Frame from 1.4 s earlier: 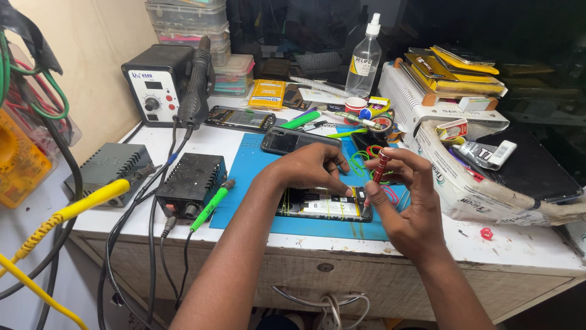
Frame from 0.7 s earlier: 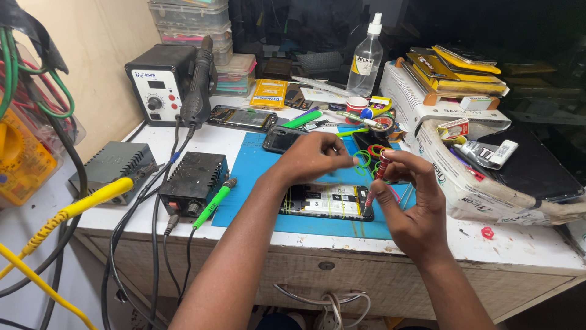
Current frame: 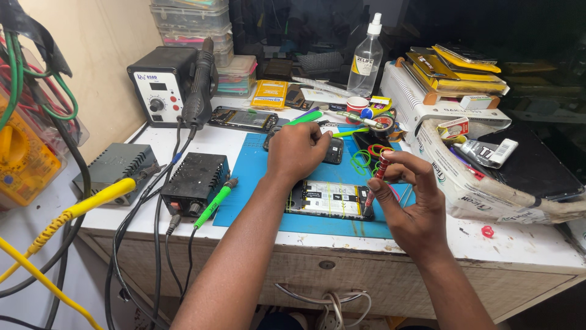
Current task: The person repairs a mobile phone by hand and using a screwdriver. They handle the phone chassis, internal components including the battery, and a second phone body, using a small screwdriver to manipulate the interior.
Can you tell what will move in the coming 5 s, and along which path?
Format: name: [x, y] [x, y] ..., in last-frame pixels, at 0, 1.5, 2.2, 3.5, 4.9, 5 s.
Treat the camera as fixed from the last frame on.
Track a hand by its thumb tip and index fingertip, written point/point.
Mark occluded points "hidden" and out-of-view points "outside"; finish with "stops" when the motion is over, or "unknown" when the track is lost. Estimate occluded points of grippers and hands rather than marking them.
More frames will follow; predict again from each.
small red screwdriver: [378, 177] [395, 145] [334, 146] [372, 174] [374, 186] [391, 158]
left hand: [330, 134]/[319, 142] [306, 116]/[299, 127] [299, 110]/[293, 122] [332, 152]/[320, 157] [319, 155]/[312, 166] [319, 155]/[312, 166]
right hand: [371, 182]/[390, 155] [393, 146]/[398, 119] [330, 153]/[329, 145] [385, 180]/[371, 173] [378, 190]/[372, 186] [389, 161]/[380, 156]

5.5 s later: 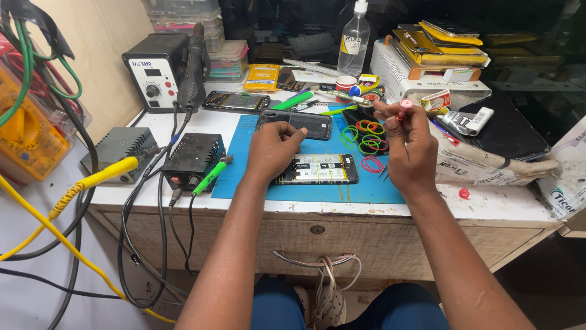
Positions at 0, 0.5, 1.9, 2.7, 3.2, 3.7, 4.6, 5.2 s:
small red screwdriver: [403, 113] [373, 129] [352, 134] [353, 133] [355, 133] [380, 105] [319, 111] [364, 152]
right hand: [388, 116]/[391, 110] [365, 133]/[384, 107] [352, 145]/[361, 108] [349, 148]/[362, 109] [347, 149]/[364, 109] [370, 108]/[368, 96] [314, 118]/[320, 112] [367, 160]/[357, 156]

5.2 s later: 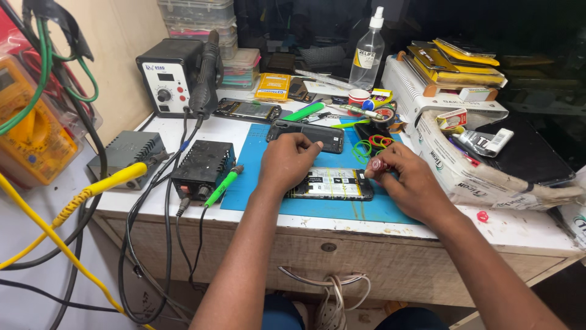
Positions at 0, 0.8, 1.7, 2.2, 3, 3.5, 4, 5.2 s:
small red screwdriver: [380, 167] [381, 176] [403, 143] [426, 136] [419, 143] stops
right hand: [382, 175]/[372, 171] [371, 183]/[372, 176] [395, 141]/[419, 107] [426, 128]/[437, 115] [410, 133]/[433, 124] [415, 132]/[437, 125] stops

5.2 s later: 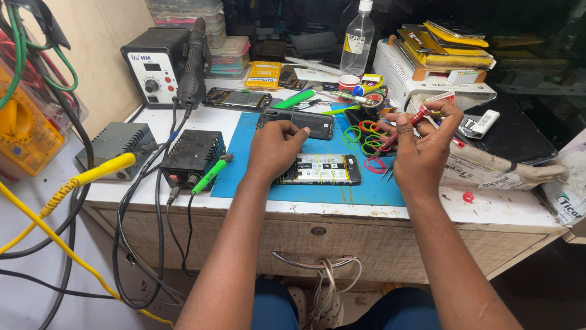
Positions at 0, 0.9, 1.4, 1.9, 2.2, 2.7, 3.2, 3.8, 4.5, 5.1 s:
small red screwdriver: [406, 126] [387, 130] [387, 130] [384, 133] [379, 137] [384, 132] [387, 132] [373, 128] stops
right hand: [400, 114]/[424, 106] [382, 121]/[403, 110] [380, 121]/[401, 110] [379, 123]/[400, 111] [374, 127]/[393, 113] [379, 124]/[398, 112] [381, 122]/[401, 111] [374, 126]/[385, 105] [358, 135]/[372, 104] [365, 132]/[378, 105]

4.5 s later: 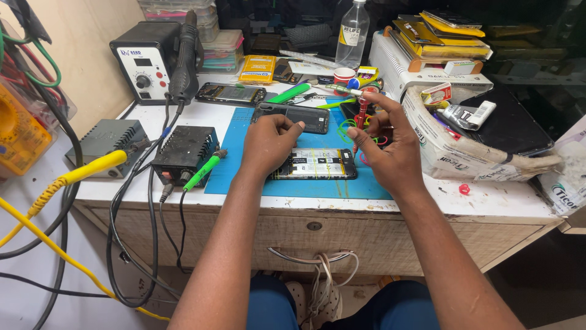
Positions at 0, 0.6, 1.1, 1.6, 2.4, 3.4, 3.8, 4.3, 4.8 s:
small red screwdriver: [360, 121] [363, 122] [361, 122] [365, 124] [310, 111] [358, 154] [362, 165] [362, 167] [402, 121]
right hand: [352, 129]/[365, 97] [358, 125]/[371, 98] [361, 122]/[369, 95] [360, 126]/[374, 102] [311, 121]/[310, 116] [357, 161]/[355, 156] [367, 172]/[359, 166] [373, 177]/[361, 167] [398, 130]/[390, 123]

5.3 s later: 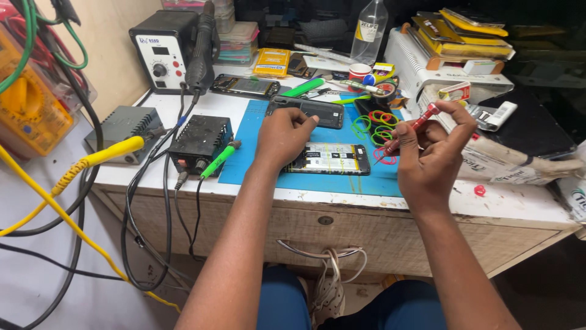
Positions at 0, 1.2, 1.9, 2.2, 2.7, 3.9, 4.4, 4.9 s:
small red screwdriver: [412, 127] [395, 134] [389, 135] [387, 133] [378, 130] stops
right hand: [400, 125]/[435, 110] [382, 133]/[414, 114] [384, 132]/[406, 112] [380, 133]/[402, 113] [378, 136]/[390, 105] [372, 139]/[392, 103] stops

